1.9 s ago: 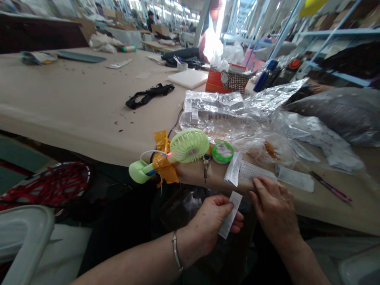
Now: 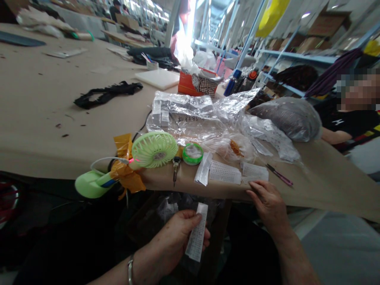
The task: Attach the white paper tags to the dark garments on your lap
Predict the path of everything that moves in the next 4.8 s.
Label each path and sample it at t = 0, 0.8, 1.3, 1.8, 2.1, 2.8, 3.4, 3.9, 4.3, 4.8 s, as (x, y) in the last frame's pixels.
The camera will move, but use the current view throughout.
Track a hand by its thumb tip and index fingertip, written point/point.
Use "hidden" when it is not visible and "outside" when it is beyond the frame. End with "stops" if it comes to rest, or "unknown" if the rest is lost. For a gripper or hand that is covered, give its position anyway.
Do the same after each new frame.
white paper tags: (197, 232) (194, 235) (191, 226) (190, 230) (193, 235) (191, 246) (195, 259) (188, 249) (187, 248) (185, 248)
left hand: (205, 213)/(202, 219) (201, 216)/(200, 222) (198, 212)/(195, 216) (199, 215)/(196, 221) (199, 215)/(202, 225) (200, 241)/(204, 249) (208, 255)/(209, 268) (199, 241)/(199, 254) (198, 241)/(198, 254) (195, 238)/(195, 251)
right hand: (248, 192)/(249, 184) (258, 192)/(254, 187) (197, 239)/(184, 239) (196, 244)/(184, 243) (206, 227)/(205, 218) (199, 237)/(197, 215) (202, 259)/(196, 239) (202, 232)/(196, 218) (201, 233)/(195, 217) (199, 232)/(195, 216)

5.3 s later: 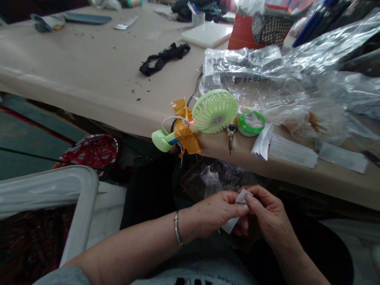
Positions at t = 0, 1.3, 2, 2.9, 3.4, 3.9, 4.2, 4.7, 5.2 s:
white paper tags: (236, 211) (230, 234) (225, 185) (228, 159) (228, 157) hidden hidden hidden hidden
left hand: (255, 209)/(249, 220) (246, 224)/(246, 236) (227, 189)/(230, 194) (225, 157)/(228, 166) (224, 154)/(227, 164) (215, 168)/(219, 170) (214, 180)/(218, 179) (221, 189)/(224, 192) (241, 196)/(245, 199)
right hand: (244, 194)/(244, 200) (242, 215)/(239, 210) (230, 183)/(231, 188) (232, 160)/(231, 163) (232, 157)/(231, 160) (256, 155)/(250, 153) (251, 129)/(249, 119) (262, 163)/(262, 151) (267, 160)/(265, 160)

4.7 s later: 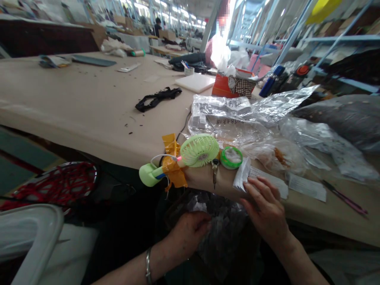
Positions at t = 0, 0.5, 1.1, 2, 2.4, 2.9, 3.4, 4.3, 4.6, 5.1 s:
white paper tags: (242, 176) (243, 182) (240, 233) (247, 244) (247, 247) (237, 247) (242, 249) (232, 246) (230, 247) (234, 262)
left hand: (209, 226)/(212, 230) (229, 235)/(232, 237) (248, 211)/(251, 216) (256, 229)/(260, 230) (261, 232)/(261, 233) (249, 227)/(248, 234) (252, 233)/(255, 238) (245, 228)/(243, 233) (243, 227)/(244, 236) (251, 247)/(250, 261)
right hand: (245, 197)/(244, 185) (249, 194)/(246, 194) (260, 222)/(261, 203) (255, 247)/(245, 251) (256, 250)/(249, 247) (292, 207)/(298, 194) (276, 246)/(271, 244) (241, 255)/(232, 255) (249, 253)/(245, 241) (248, 256)/(235, 235)

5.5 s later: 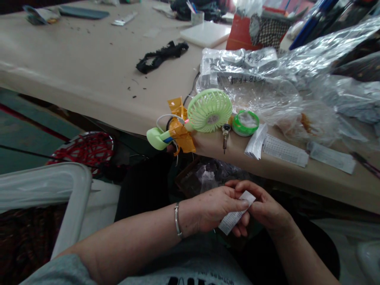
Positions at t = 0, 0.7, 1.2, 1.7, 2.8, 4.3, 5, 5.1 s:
white paper tags: (236, 213) (221, 197) (220, 168) (223, 159) (221, 170) hidden hidden hidden
white paper tags: hidden hidden hidden hidden hidden (246, 189) (252, 195) (251, 196)
left hand: (256, 204)/(250, 216) (236, 183)/(236, 194) (224, 173)/(226, 180) (220, 158)/(223, 167) (217, 165)/(220, 175) (256, 178)/(260, 183) (267, 186)/(268, 187) (266, 184)/(266, 188)
right hand: (248, 206)/(237, 191) (236, 180)/(234, 179) (223, 167)/(223, 170) (224, 159)/(224, 162) (235, 176)/(232, 173) (274, 170)/(278, 156) (262, 201)/(256, 203) (260, 203)/(253, 205)

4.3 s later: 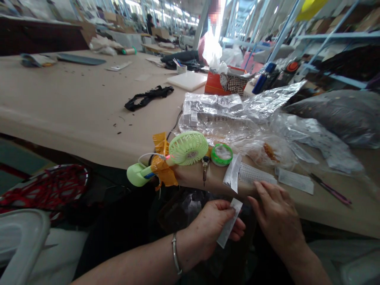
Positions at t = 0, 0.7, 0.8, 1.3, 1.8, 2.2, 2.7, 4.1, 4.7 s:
white paper tags: (230, 222) (235, 229) (234, 231) (229, 231) (226, 235) (226, 236) (224, 236) (214, 245) (208, 241)
left hand: (238, 209)/(241, 214) (246, 218)/(248, 219) (245, 215)/(247, 220) (238, 214)/(240, 219) (235, 217)/(237, 223) (237, 223)/(236, 224) (233, 217)/(230, 223) (229, 231)/(229, 241) (220, 223)/(220, 237)
right hand: (252, 199)/(254, 184) (245, 235)/(239, 239) (243, 238)/(237, 241) (275, 204)/(286, 185) (298, 206)/(296, 202) (236, 246)/(228, 248) (230, 246)/(222, 249) (226, 234)/(220, 215) (219, 222)/(217, 215)

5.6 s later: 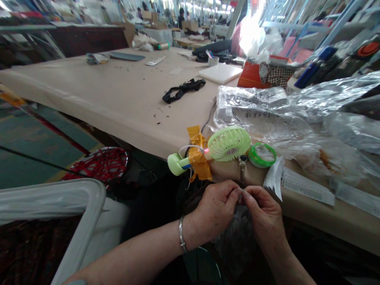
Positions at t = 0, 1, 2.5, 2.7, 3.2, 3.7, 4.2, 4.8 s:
white paper tags: hidden hidden (259, 223) (259, 225) (271, 233) (264, 233) (260, 237) (257, 237)
single white paper tag: hidden hidden hidden hidden hidden hidden (352, 208) (366, 214)
left hand: (239, 190)/(243, 201) (239, 186)/(242, 198) (274, 213)/(273, 219) (270, 213)/(273, 221) (282, 221)/(289, 231) (282, 221)/(283, 231) (274, 222)/(274, 232) (269, 223)/(275, 235)
right hand: (243, 193)/(242, 197) (245, 190)/(243, 191) (298, 205)/(301, 189) (297, 202)/(295, 191) (288, 236)/(278, 235) (298, 234)/(299, 218) (348, 225)/(345, 215) (369, 232)/(362, 226)

